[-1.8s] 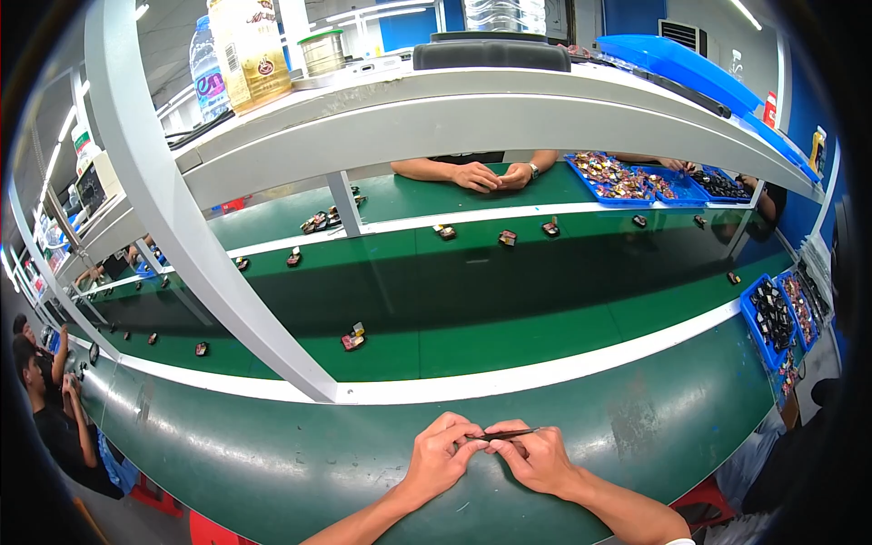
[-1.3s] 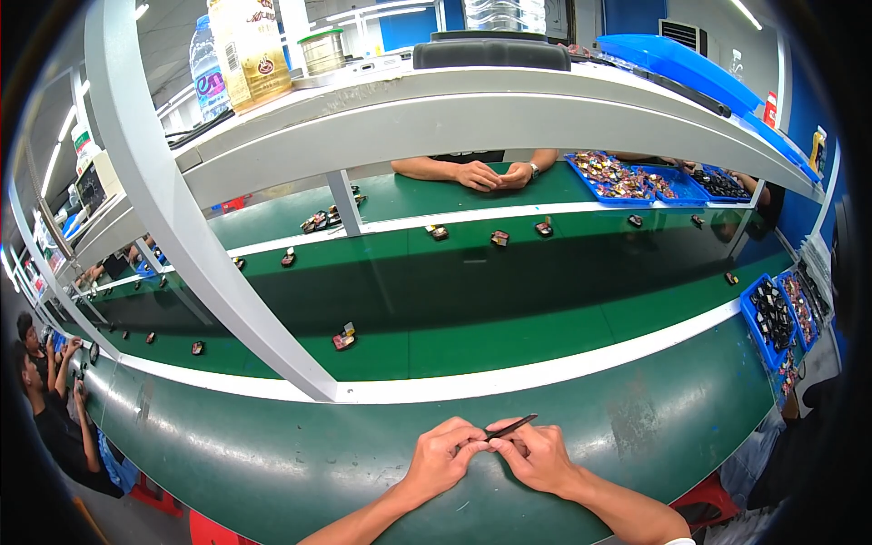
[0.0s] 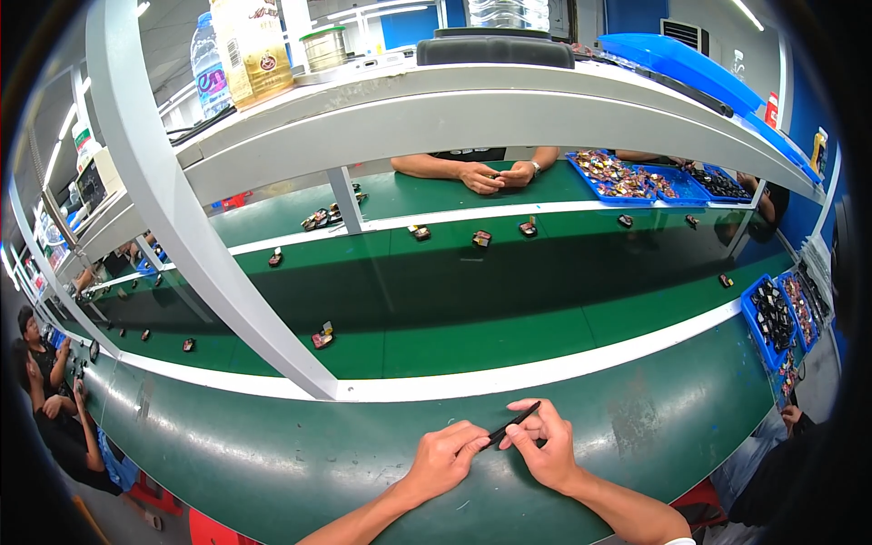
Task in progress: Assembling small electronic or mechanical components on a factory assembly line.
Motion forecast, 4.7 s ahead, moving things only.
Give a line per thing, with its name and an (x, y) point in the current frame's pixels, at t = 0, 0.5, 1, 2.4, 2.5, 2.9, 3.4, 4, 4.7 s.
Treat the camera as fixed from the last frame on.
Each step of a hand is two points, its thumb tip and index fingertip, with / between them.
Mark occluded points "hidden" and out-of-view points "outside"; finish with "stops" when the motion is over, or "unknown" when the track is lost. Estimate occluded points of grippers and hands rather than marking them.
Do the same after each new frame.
black tweezers: (512, 424) (516, 417) (547, 396) (544, 444) (539, 446) (517, 449) stops
left hand: (483, 436)/(486, 435) (479, 434)/(485, 428) (462, 424)/(468, 413) (478, 434)/(478, 432) (480, 432)/(478, 431) (486, 441)/(485, 439) stops
right hand: (512, 425)/(515, 413) (519, 417)/(520, 411) (558, 391)/(560, 389) (544, 394)/(536, 419) (523, 412)/(519, 435) (492, 447)/(500, 440) stops

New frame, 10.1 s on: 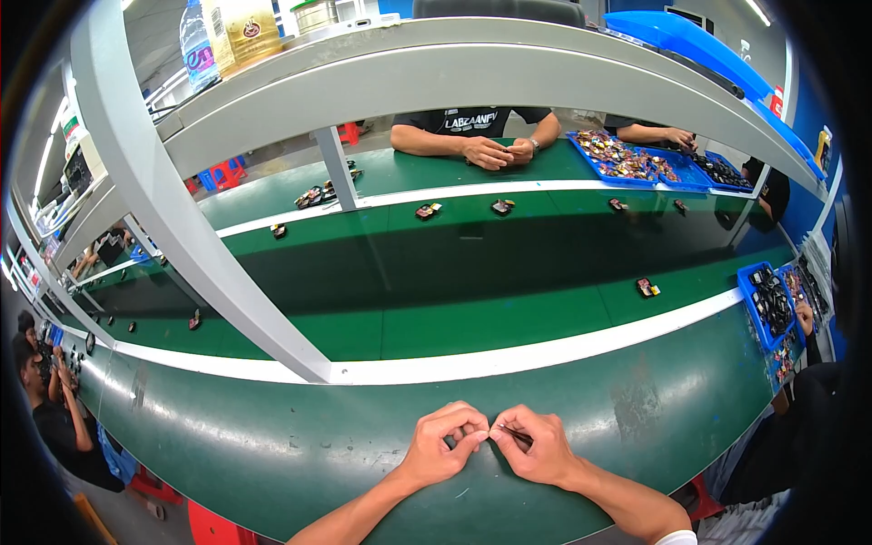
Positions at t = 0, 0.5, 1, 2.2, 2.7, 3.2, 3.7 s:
black tweezers: (516, 435) (516, 434) (516, 433) (516, 403) (511, 409) (513, 411) (543, 409)
small black electronic module with yellow tab: (647, 287) (647, 287) (647, 287) (647, 287) (647, 287) (704, 282) (515, 401)
left hand: (480, 432)/(485, 429) (479, 432)/(484, 429) (482, 429)/(484, 427) (404, 313)/(407, 286) (595, 281)/(590, 280) (590, 285)/(580, 288) (454, 382)/(458, 375)
right hand: (494, 430)/(501, 425) (493, 430)/(501, 426) (495, 429)/(502, 424) (501, 399)/(502, 396) (501, 409)/(501, 402) (500, 406)/(501, 412) (555, 368)/(536, 403)

